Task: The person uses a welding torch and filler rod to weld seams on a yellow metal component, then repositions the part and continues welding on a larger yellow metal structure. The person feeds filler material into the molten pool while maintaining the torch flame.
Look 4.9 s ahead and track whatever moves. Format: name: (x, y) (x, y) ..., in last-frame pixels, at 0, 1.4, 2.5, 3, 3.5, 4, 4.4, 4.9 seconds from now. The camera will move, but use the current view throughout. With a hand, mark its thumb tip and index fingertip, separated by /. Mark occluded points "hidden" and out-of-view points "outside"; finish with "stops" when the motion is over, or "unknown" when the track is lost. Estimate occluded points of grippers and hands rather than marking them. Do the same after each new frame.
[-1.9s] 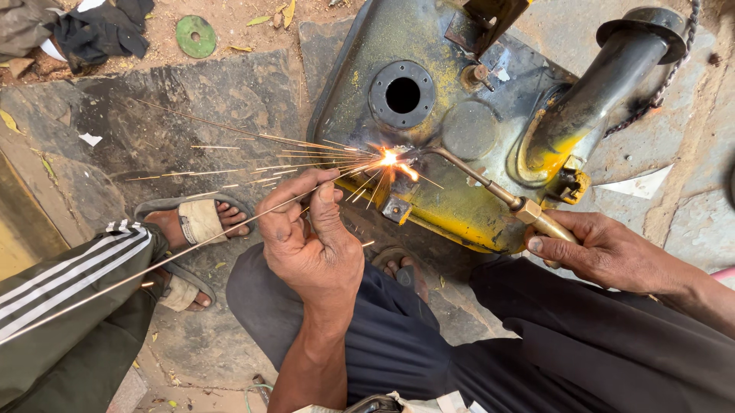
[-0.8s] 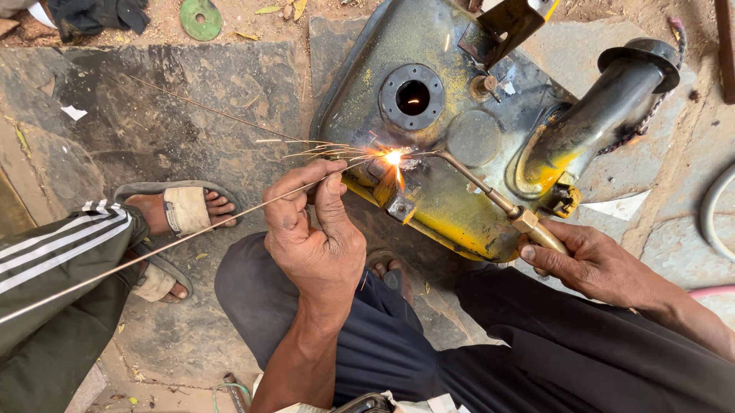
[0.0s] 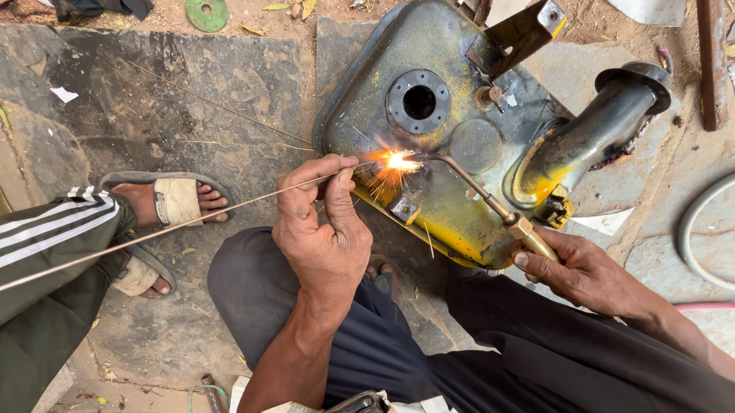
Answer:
thin filler rod: (187, 224) (189, 220) (163, 244) (166, 244) (164, 247) (162, 246) stops

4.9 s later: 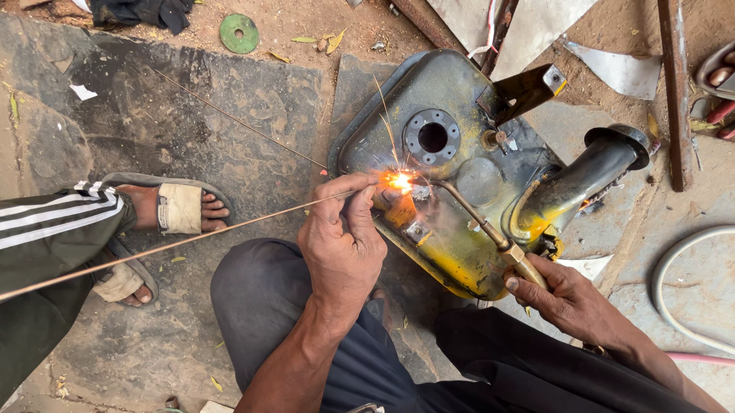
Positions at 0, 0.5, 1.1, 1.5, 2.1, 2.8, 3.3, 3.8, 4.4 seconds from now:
thin filler rod: (189, 240) (188, 242) (187, 248) (187, 248) (192, 290) (190, 283) (191, 290) (192, 293) (201, 300)
left hand: (368, 186)/(362, 178) (369, 186)/(360, 177) (371, 186)/(363, 178) (366, 188)/(358, 178) (359, 195)/(349, 188) (352, 196)/(344, 191) (354, 196)/(344, 191) (353, 199)/(345, 193) (355, 208)/(351, 198)
right hand: (508, 279)/(508, 282) (507, 280)/(504, 280) (506, 277)/(504, 280) (505, 277)/(504, 279) (508, 277)/(503, 274) (507, 277)/(508, 280) (505, 276)/(502, 278) (507, 279)/(497, 275) (507, 277)/(497, 271)

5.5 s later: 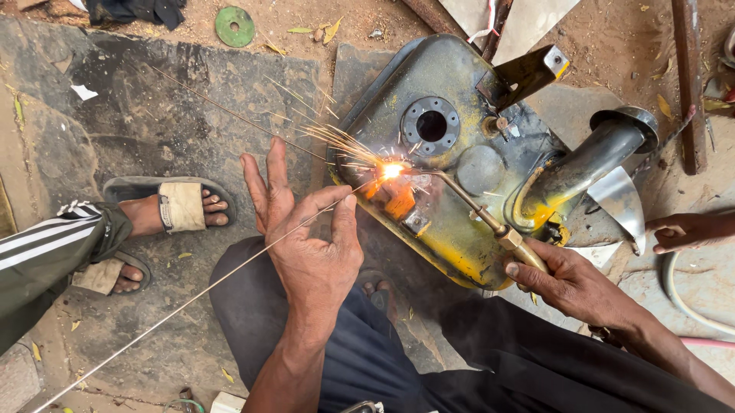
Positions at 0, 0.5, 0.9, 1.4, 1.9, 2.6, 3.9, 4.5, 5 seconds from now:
brass gas welding torch: (501, 229) (501, 230) (498, 230) (498, 229) (496, 229) (570, 219) (708, 262) (727, 344) outside
thin filler rod: (201, 294) (208, 289) (210, 287) (209, 285) (213, 286) (188, 238) (562, 92) (403, 170) hidden
yellow and grey metal tank: (469, 161) (469, 161) (469, 161) (469, 161) (469, 161) (469, 161) (503, 166) (451, 177) (482, 199)
left hand: (355, 200)/(350, 192) (355, 200)/(350, 194) (354, 200)/(349, 191) (350, 201)/(347, 190) (348, 198)/(343, 189) (262, 201)/(234, 208) (577, 88)/(605, 60) (401, 131)/(389, 119) (423, 243)/(405, 245)
right hand: (506, 266)/(498, 258) (505, 266)/(499, 257) (505, 268)/(500, 268) (504, 265)/(501, 267) (503, 265)/(499, 267) (553, 267)/(544, 256) (672, 304)/(658, 294) (677, 382)/(662, 363) outside

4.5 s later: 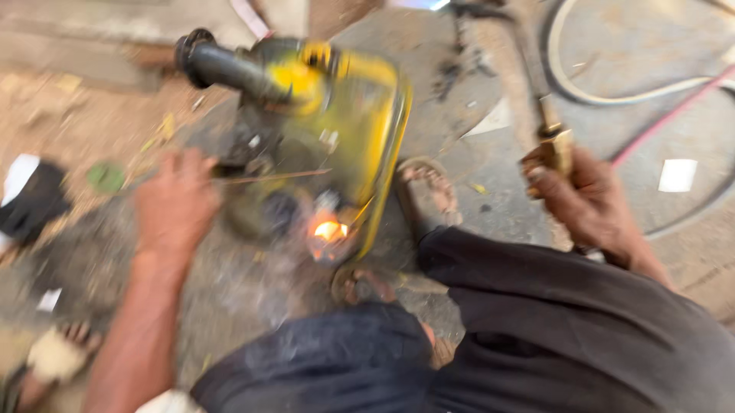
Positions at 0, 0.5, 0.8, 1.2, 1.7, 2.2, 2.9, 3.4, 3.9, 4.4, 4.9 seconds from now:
brass gas welding torch: (548, 115) (574, 156) (596, 140) (608, 128) (607, 132) (557, 159) (509, 172) (509, 173) (506, 173) stops
thin filler rod: (247, 179) hidden hidden hidden (485, 130) (459, 187) (323, 219) (326, 224) (330, 225) stops
yellow and grey metal tank: (308, 155) (323, 153) (319, 111) (324, 105) (352, 126) stops
left hand: (214, 156)/(202, 155) (294, 217)/(292, 229) (350, 161)/(338, 162) (414, 141)/(375, 120) (448, 174)/(427, 150) (374, 187)/(374, 162) (371, 183)/(358, 181) (375, 184)/(363, 181) (377, 186)/(367, 180) stops
right hand: (537, 172)/(531, 166) (560, 219)/(552, 212) (572, 205)/(564, 202) (578, 186)/(569, 185) (579, 185)/(571, 186) (564, 208)/(561, 216) (525, 207)/(533, 215) (523, 207)/(536, 219) (520, 208)/(530, 220) stops

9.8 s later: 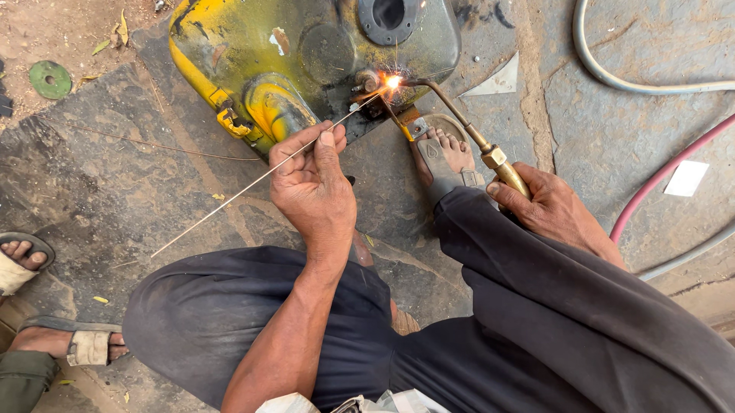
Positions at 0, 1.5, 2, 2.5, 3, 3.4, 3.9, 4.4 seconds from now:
left hand: (328, 135)/(320, 129) (332, 135)/(325, 128) (333, 136)/(326, 129) (333, 135)/(326, 128) (330, 132)/(323, 125) (331, 135)/(322, 127) (316, 139)/(300, 137) (325, 142)/(311, 138)
right hand: (493, 188)/(501, 201) (493, 188)/(498, 196) (491, 190)/(497, 196) (492, 189)/(495, 197) (491, 187)/(495, 193) (491, 189)/(492, 194) (487, 190)/(489, 192) (486, 190)/(485, 196)

